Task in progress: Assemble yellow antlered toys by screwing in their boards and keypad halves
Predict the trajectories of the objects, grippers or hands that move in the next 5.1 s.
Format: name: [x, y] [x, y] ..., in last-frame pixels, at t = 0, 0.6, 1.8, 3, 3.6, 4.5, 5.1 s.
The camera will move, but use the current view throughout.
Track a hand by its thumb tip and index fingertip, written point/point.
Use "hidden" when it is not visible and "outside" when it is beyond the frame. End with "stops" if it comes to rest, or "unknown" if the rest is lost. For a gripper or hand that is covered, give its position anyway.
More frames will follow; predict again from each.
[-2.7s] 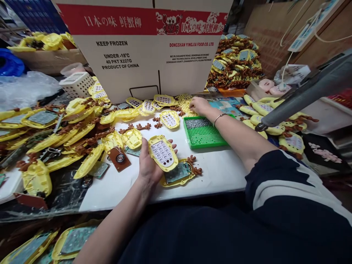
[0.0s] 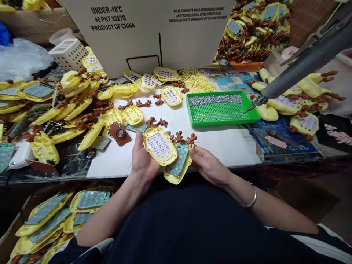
yellow antlered toy back half with fitted board: [178, 163] [194, 175] [171, 147] [183, 168] [188, 174] [187, 174] [188, 168]
left hand: [138, 132]/[160, 127] [128, 133]/[152, 124] [151, 147]/[172, 128] [180, 157]/[185, 152] [188, 163]/[188, 171] [187, 164]/[188, 168] [192, 173]/[191, 173]
right hand: [188, 150]/[176, 145] [204, 152]/[179, 162] [164, 169]/[162, 130] [184, 154]/[184, 157] [190, 160]/[190, 161] [193, 158]/[192, 162] [185, 167]/[189, 166]

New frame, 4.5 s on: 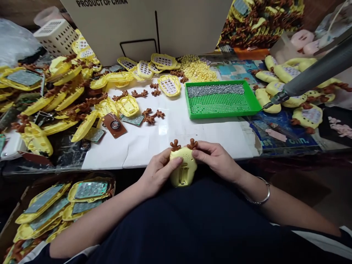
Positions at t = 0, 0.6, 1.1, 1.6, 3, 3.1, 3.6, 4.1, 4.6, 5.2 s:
yellow toy front half with white keypad: hidden hidden hidden [173, 140] [181, 144] [182, 144] [184, 143] [180, 144] [181, 180] hidden
yellow antlered toy back half with fitted board: [183, 166] [184, 160] [183, 154] [172, 143] [182, 146] [182, 145] [184, 145] [180, 145] [181, 183] [190, 145]
gray electric screwdriver: [316, 73] [316, 73] [316, 73] [316, 73] [316, 73] [316, 73] [316, 73] [316, 73] [316, 73] [328, 0]
left hand: [183, 156]/[184, 160] [188, 165]/[187, 165] [181, 159]/[180, 150] [176, 150]/[170, 133] [183, 152]/[183, 141] [183, 153]/[182, 140] [181, 150]/[186, 142] [177, 149]/[182, 140] [163, 163]/[172, 160] [195, 143]/[193, 135]
right hand: [189, 150]/[188, 154] [181, 159]/[185, 158] [187, 147]/[187, 148] [187, 148]/[185, 141] [191, 149]/[187, 138] [191, 147]/[186, 138] [187, 147]/[183, 140] [186, 147]/[183, 137] outside [264, 38]/[263, 46]

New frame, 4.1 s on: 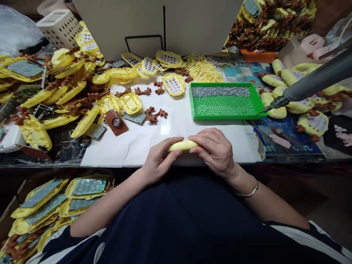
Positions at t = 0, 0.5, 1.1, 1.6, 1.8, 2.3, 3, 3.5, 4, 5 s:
yellow toy front half with white keypad: [183, 145] [183, 183] hidden hidden hidden hidden hidden hidden hidden hidden
yellow antlered toy back half with fitted board: [183, 147] [183, 186] [194, 147] [213, 144] [216, 144] [214, 143] [212, 145] [216, 144] stops
gray electric screwdriver: [316, 81] [316, 81] outside outside outside outside outside hidden outside outside
left hand: [180, 151]/[185, 141] [165, 164]/[174, 162] [199, 145]/[196, 137] [226, 134]/[217, 135] [230, 133]/[219, 133] [225, 129]/[216, 129] [224, 131]/[214, 129] [227, 133]/[217, 128] [224, 133]/[217, 128] [224, 135]/[219, 128]
right hand: [189, 149]/[186, 138] outside [281, 38]/[277, 47] [301, 46]/[296, 59] [295, 52]/[292, 63] [301, 47]/[300, 58] [265, 91]/[256, 103] [344, 56]/[325, 65] [301, 54]/[296, 63] [270, 79]/[259, 90]

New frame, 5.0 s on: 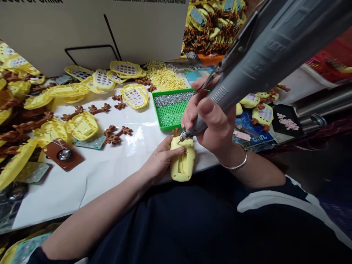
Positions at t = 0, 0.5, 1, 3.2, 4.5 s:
yellow antlered toy back half with fitted board: [182, 158] [183, 161] [182, 157] [168, 154] [169, 151]
gray electric screwdriver: [259, 59] [236, 63] [276, 44] [263, 97] [272, 46]
left hand: [188, 147]/[183, 139] [189, 148]/[184, 142] [189, 155]/[187, 146] [178, 158]/[171, 140] [174, 150]/[168, 135]
right hand: [195, 102]/[196, 107] [187, 118]/[186, 113] [240, 61]/[243, 69] [207, 182]/[188, 156] [240, 60]/[243, 69]

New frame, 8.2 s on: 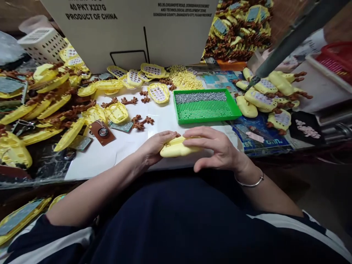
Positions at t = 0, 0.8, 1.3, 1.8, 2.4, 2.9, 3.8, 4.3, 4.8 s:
empty yellow antlered toy back shell: [117, 112] [117, 112] [117, 112] [117, 112] [114, 110] [120, 133] [143, 154] [142, 153] [146, 152]
green and brown circuit board with wired speaker: [122, 126] [122, 126] [122, 126] [122, 126] [122, 126] [122, 126] [135, 136] [134, 134] [144, 135]
left hand: [178, 134]/[180, 136] [190, 142]/[187, 143] [188, 139]/[186, 144] [149, 128]/[149, 131] [119, 137]/[125, 135] [114, 142]/[120, 125] [137, 155]/[142, 149] [137, 152]/[143, 146] [143, 150]/[147, 144]
right hand: [194, 164]/[183, 141] [332, 74]/[330, 77] unknown

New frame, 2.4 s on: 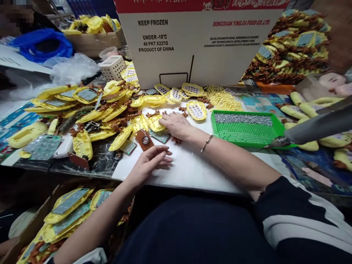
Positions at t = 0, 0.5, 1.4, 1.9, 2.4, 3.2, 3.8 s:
empty yellow antlered toy back shell: [157, 122] [169, 147] [182, 170] [182, 170] [186, 169] [188, 171] [188, 171]
green and brown circuit board with wired speaker: [160, 136] [160, 136] [170, 149] [171, 147] [180, 150] [182, 150] [177, 152]
left hand: [169, 152]/[169, 149] [166, 156]/[168, 139] [180, 172]/[179, 164] [181, 169]/[181, 162] [185, 167]/[183, 160] [177, 153]/[178, 150] [185, 152]/[179, 152]
right hand: [163, 123]/[161, 124] [171, 163]/[166, 157] [175, 139]/[169, 141] [174, 140]/[169, 141] [209, 167]/[205, 161] [213, 162]/[209, 161] [206, 163]/[201, 162]

